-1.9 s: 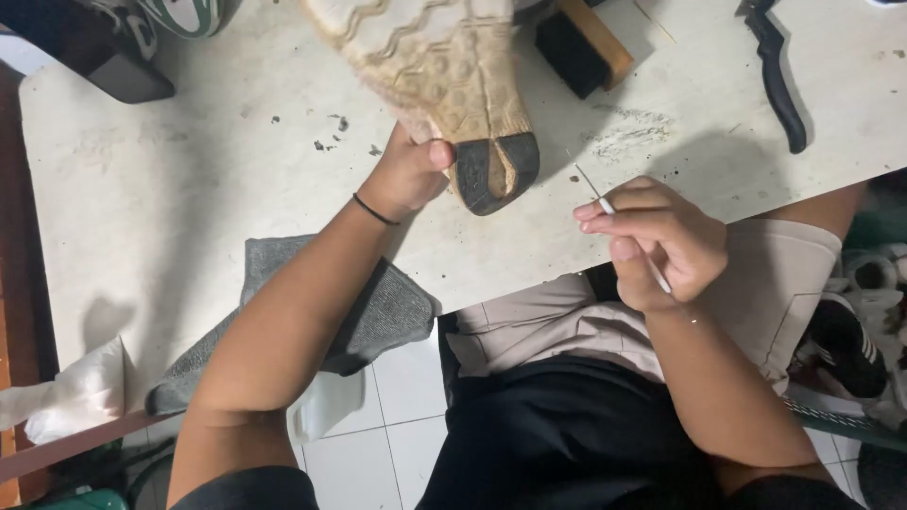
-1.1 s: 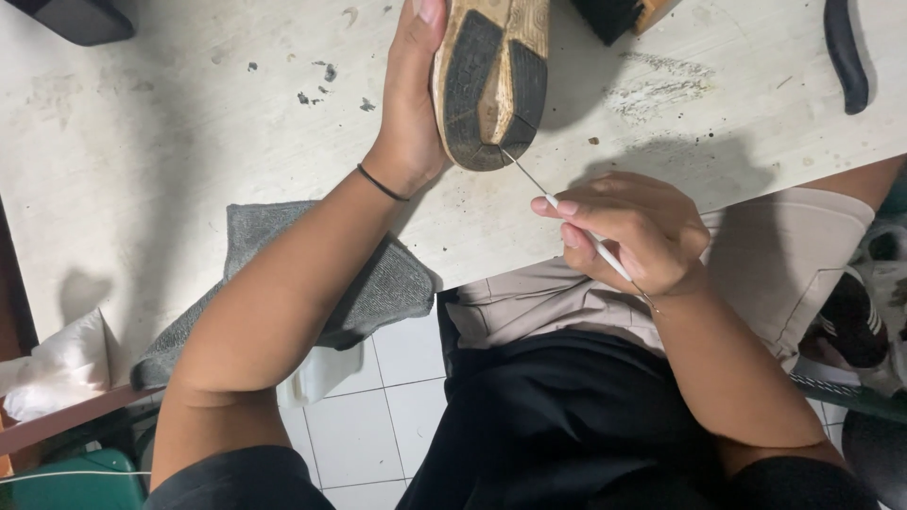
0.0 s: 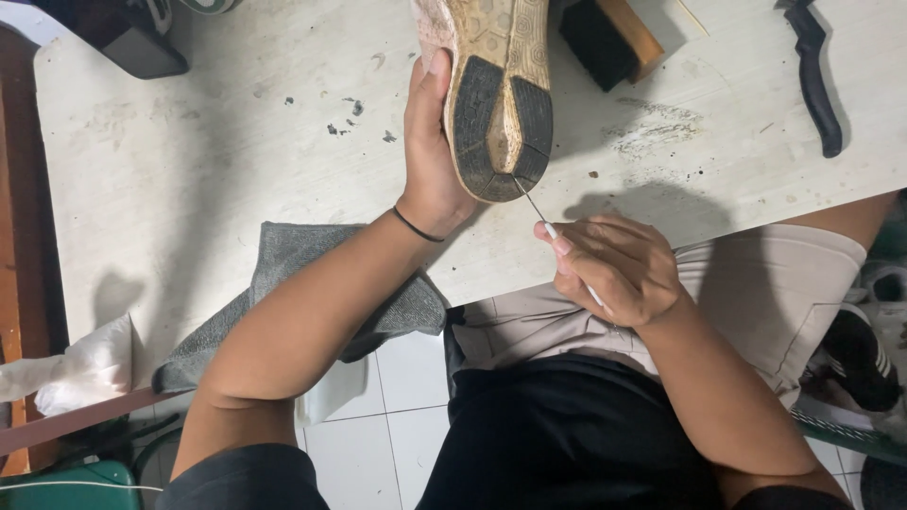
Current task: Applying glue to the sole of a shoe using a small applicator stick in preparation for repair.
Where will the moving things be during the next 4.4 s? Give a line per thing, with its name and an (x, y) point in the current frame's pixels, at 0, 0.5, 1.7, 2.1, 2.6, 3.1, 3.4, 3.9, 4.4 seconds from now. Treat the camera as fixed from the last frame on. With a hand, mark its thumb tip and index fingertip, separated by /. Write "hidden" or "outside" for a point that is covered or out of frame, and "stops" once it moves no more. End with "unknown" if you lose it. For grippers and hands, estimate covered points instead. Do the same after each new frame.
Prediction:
pink sneaker with worn tan and black sole: (493, 60) (413, 55) (461, 81) (469, 83) (466, 72) (499, 64) (513, 57) outside (496, 8)
thin white applicator tool with metal tips: (570, 261) (596, 267) (567, 270) (563, 267) (554, 269) (626, 267) (601, 213) (565, 158) (549, 248)
left hand: (440, 57)/(470, 27) (349, 71)/(410, 61) (412, 75)/(457, 45) (428, 85)/(452, 46) (421, 77)/(451, 51) (438, 131)/(450, 52) (431, 158)/(444, 51) (536, 183)/(450, 40) (520, 177)/(451, 23)
right hand: (557, 235)/(559, 243) (588, 261)/(582, 245) (551, 262)/(545, 251) (550, 252)/(540, 246) (541, 247)/(534, 244) (580, 285)/(585, 254) (487, 247)/(578, 195) (450, 204)/(536, 133) (545, 247)/(521, 209)

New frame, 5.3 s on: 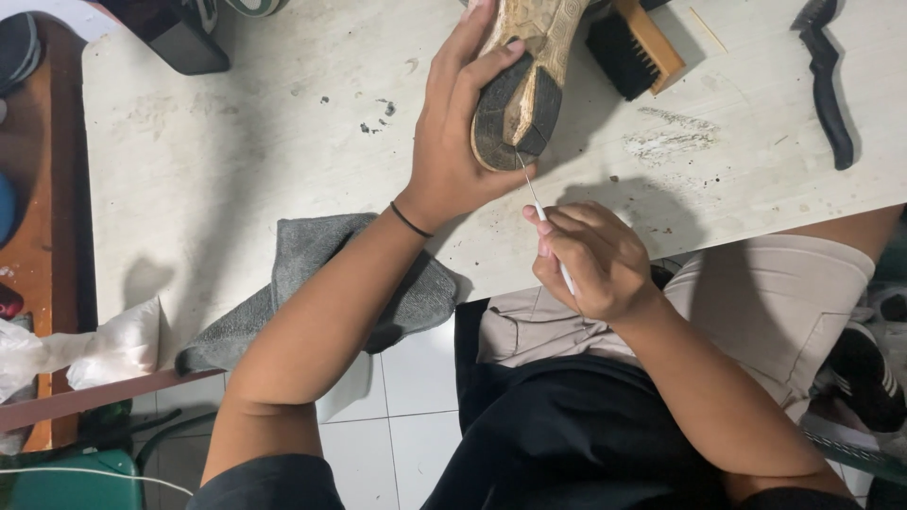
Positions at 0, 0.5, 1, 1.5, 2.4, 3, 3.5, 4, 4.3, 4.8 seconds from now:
pink sneaker with worn tan and black sole: (533, 42) (518, 46) (526, 76) (533, 53) (543, 60) (535, 62) (540, 52) (540, 54) (537, 53) (515, 41)
thin white applicator tool with metal tips: (556, 248) (552, 257) (554, 259) (555, 258) (556, 254) (553, 260) (554, 266) (554, 266) (551, 265) (545, 273)
left hand: (548, 164)/(519, 50) (542, 155)/(496, 41) (543, 179)/(508, 55) (552, 157)/(516, 58) (571, 162)/(527, 62) (561, 168)/(521, 62) (562, 174)/(523, 65) (567, 180)/(524, 69) (560, 174)/(522, 65) (540, 181)/(488, 45)
right hand: (543, 245)/(544, 231) (541, 236)/(550, 254) (539, 262)/(543, 246) (544, 258)/(545, 242) (552, 241)/(545, 236) (545, 243)/(542, 245) (548, 256)/(544, 257) (547, 265)/(548, 260) (546, 257)/(545, 260) (544, 281)/(545, 279)

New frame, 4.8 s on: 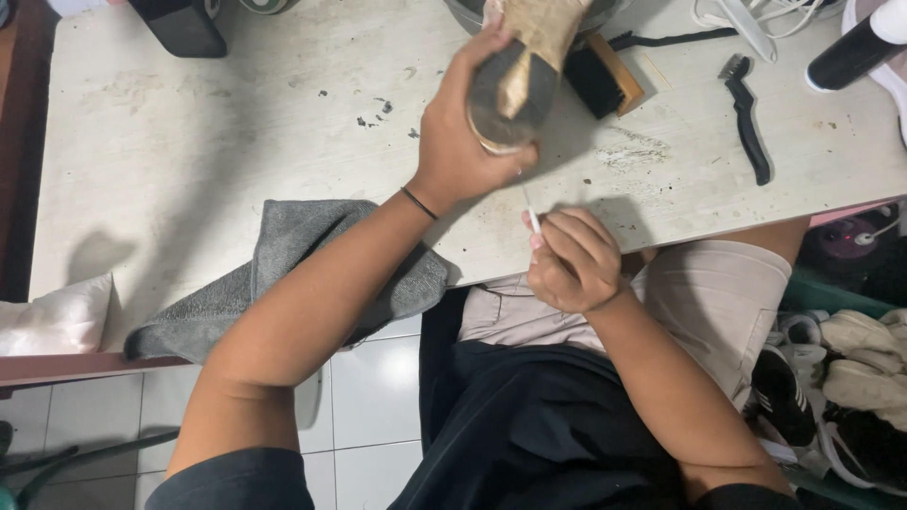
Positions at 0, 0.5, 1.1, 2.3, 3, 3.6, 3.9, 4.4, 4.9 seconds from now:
pink sneaker with worn tan and black sole: (531, 31) (528, 40) (536, 40) (540, 51) (543, 52) (570, 66) (570, 62) (572, 66) (572, 70)
thin white applicator tool with metal tips: (541, 241) (549, 239) (565, 240) (576, 212) (578, 240) (601, 200) (605, 209) stops
left hand: (543, 154)/(505, 36) (543, 144)/(507, 40) (551, 152)/(520, 48) (545, 153)/(524, 55) (554, 154)/(524, 53) (555, 169)/(545, 70) (558, 169)/(546, 70) (563, 171)/(557, 79) (559, 155)/(566, 94)
right hand: (542, 247)/(541, 247) (544, 236)/(540, 236) (562, 242)/(559, 232) (578, 215)/(574, 221) (578, 232)/(573, 238) (598, 192)/(595, 193) (602, 204)/(598, 202) (598, 203)/(591, 210) (600, 198)/(595, 201)

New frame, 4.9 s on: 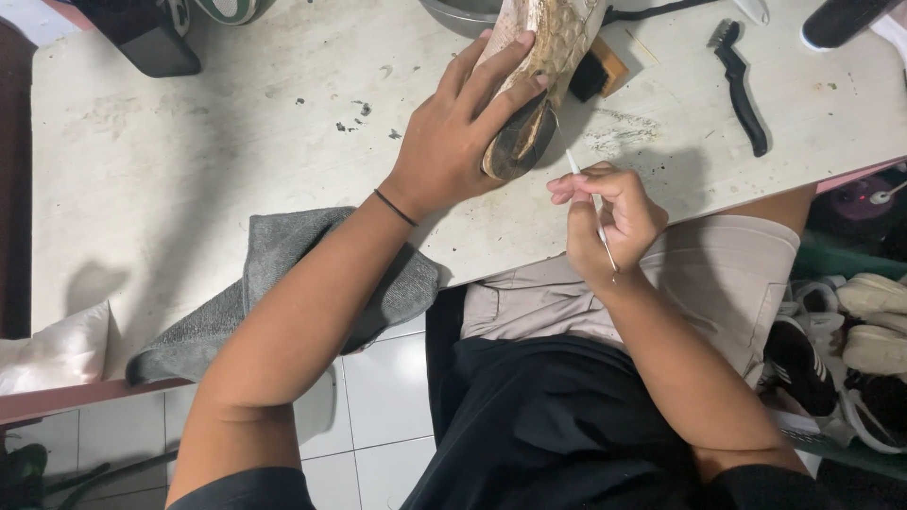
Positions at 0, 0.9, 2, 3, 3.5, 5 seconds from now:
thin white applicator tool with metal tips: (587, 195) (590, 199) (591, 198) (586, 198) (585, 198) (646, 175)
left hand: (541, 143)/(541, 79) (538, 141)/(547, 82) (537, 142)/(546, 79) (536, 145)/(548, 83) (533, 143)/(552, 86) (507, 135)/(561, 101)
right hand: (585, 185)/(579, 189) (590, 185)/(584, 192) (595, 191)/(583, 193) (587, 188)/(577, 191) (586, 184)/(575, 190) (622, 160)/(609, 156)

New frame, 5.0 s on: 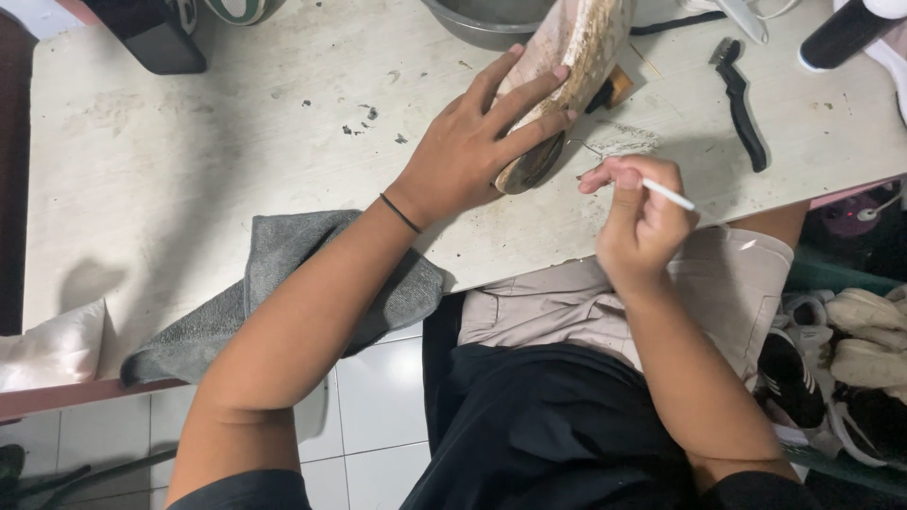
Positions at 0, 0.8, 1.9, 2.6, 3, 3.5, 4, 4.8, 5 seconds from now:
pink sneaker with worn tan and black sole: (567, 68) (592, 95) (243, 59) (264, 37) (337, 44) (466, 35) (556, 73) (546, 114) (543, 114)
thin white applicator tool with metal tips: (652, 186) (658, 169) (382, 278) (465, 212) (647, 173) (673, 210) (644, 188) (585, 226) (589, 221)
left hand: (512, 143)/(568, 111) (491, 157)/(564, 123) (413, 71)/(337, 9) (387, 83)/(320, 21) (377, 87)/(331, 42) (482, 97)/(464, 82) (482, 156)/(533, 97) (500, 183)/(518, 132) (505, 167)/(520, 132)
right hand: (628, 171)/(615, 166) (649, 165)/(633, 166) (390, 331)/(355, 267) (444, 279)/(422, 209) (609, 221)/(593, 181) (640, 231)/(639, 189) (652, 179)/(621, 185) (562, 222)/(560, 216) (562, 214)/(561, 214)

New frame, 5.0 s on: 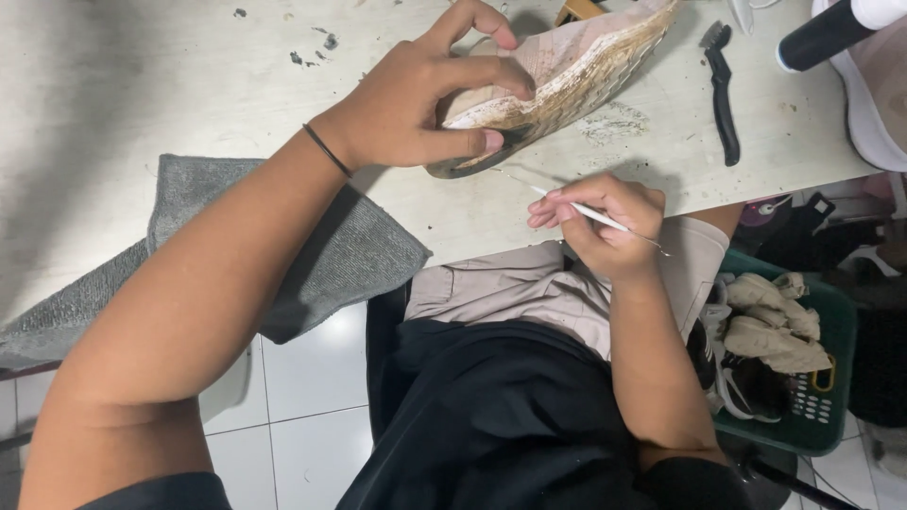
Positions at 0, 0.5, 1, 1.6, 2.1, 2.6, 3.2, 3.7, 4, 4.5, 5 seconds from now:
thin white applicator tool with metal tips: (584, 211) (581, 204) (571, 218) (568, 221) (572, 219) (572, 220) (581, 215) (576, 218) (580, 217) stops

